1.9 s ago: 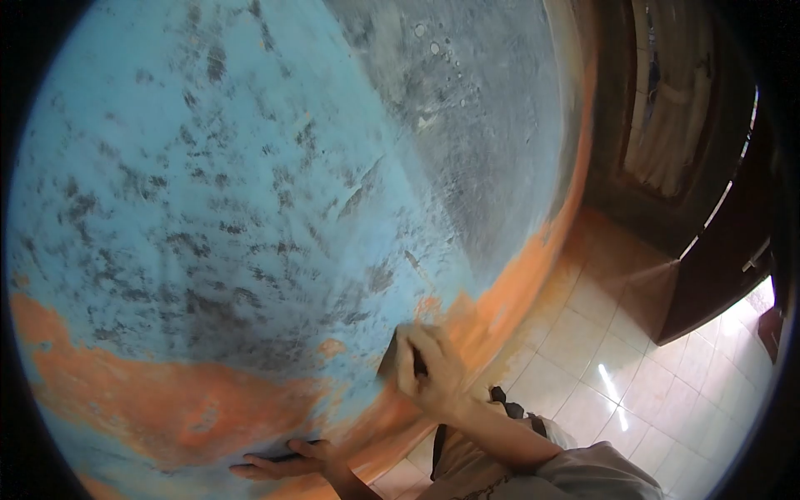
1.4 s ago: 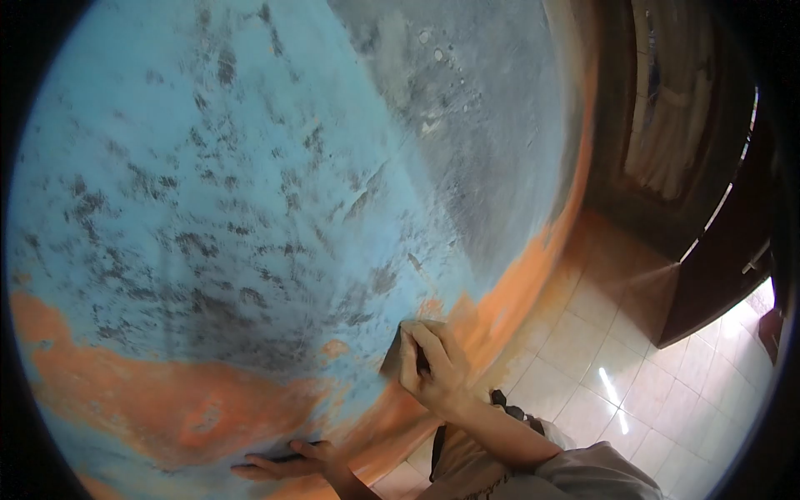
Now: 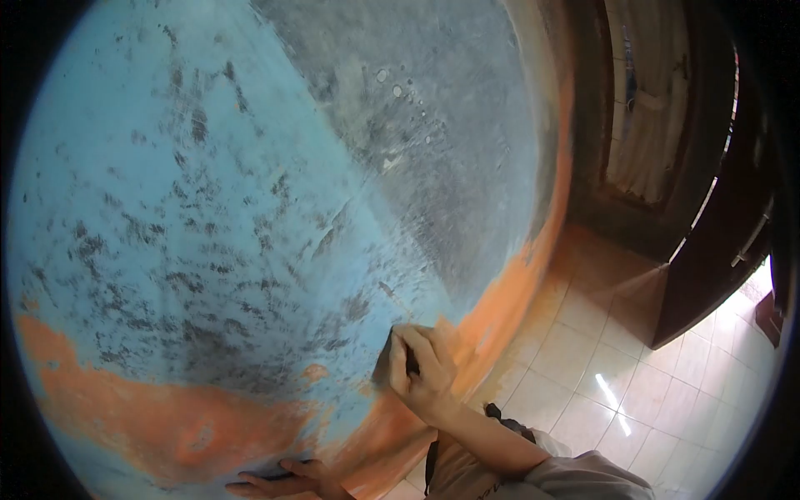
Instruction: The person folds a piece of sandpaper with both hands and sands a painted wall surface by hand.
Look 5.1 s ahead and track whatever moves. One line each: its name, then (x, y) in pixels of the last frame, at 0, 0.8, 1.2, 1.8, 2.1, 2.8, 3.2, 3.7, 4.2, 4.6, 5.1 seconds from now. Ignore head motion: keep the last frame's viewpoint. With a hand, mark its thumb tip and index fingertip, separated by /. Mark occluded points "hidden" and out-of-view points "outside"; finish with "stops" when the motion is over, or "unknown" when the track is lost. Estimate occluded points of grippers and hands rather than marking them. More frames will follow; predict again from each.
folded brown sandpaper: (398, 357) (386, 363) (386, 371) (393, 359) (392, 361) (389, 368) (395, 357) (407, 353) (402, 360) (395, 375) (395, 368)
right hand: (396, 348)/(397, 336) (388, 351)/(388, 335) (395, 351)/(393, 337) (395, 348)/(398, 328) (396, 347)/(396, 333) (395, 349)/(393, 336) (400, 341)/(398, 329) (417, 334)/(417, 326) (410, 337)/(409, 333) (405, 341)/(406, 341) (405, 339)/(406, 345)

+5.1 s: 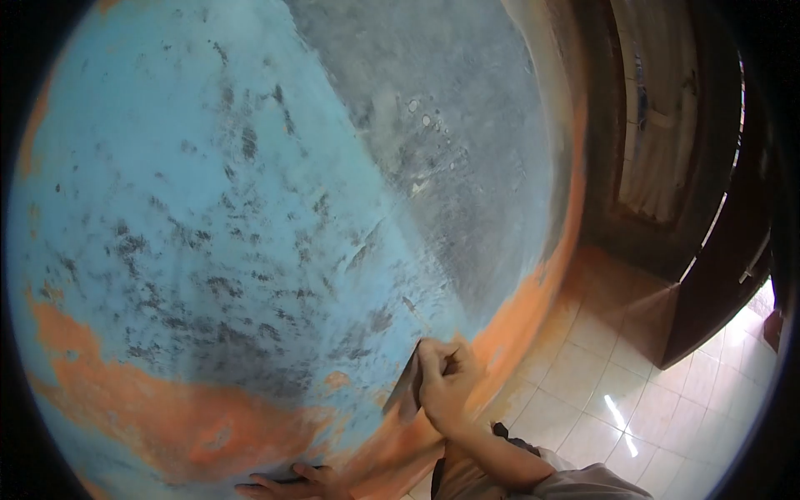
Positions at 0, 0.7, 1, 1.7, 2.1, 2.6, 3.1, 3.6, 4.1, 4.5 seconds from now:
folded brown sandpaper: (410, 381) (414, 378) (412, 378) (397, 395) (411, 373) (410, 376) (399, 390) (432, 381) (422, 380) (429, 371)
right hand: (421, 354)/(422, 359) (428, 344)/(432, 351) (424, 347)/(428, 355) (421, 347)/(428, 355) (425, 340)/(433, 349) (424, 342)/(431, 347) (415, 354)/(419, 359) (448, 349)/(461, 339) (424, 360)/(434, 349) (418, 364)/(432, 350)

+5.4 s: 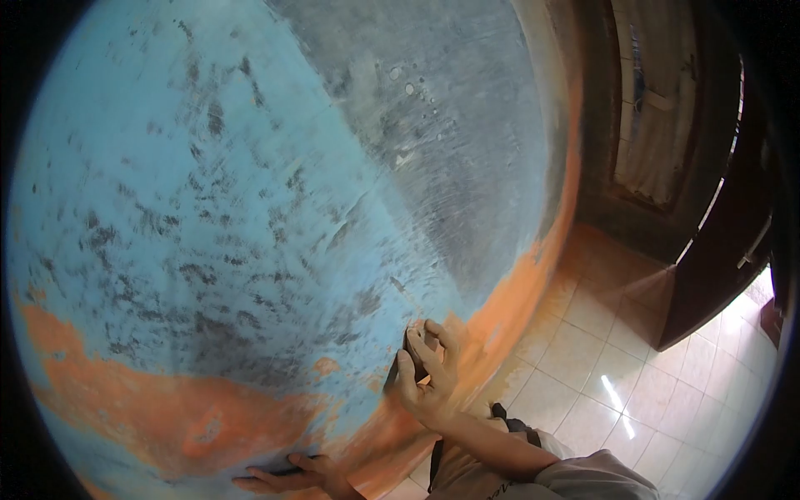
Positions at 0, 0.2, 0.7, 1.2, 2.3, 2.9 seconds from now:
right hand: (410, 350)/(413, 332) (409, 351)/(412, 333) (421, 344)/(425, 324) (414, 342)/(419, 319) (414, 340)/(415, 316) (415, 336)/(415, 310)

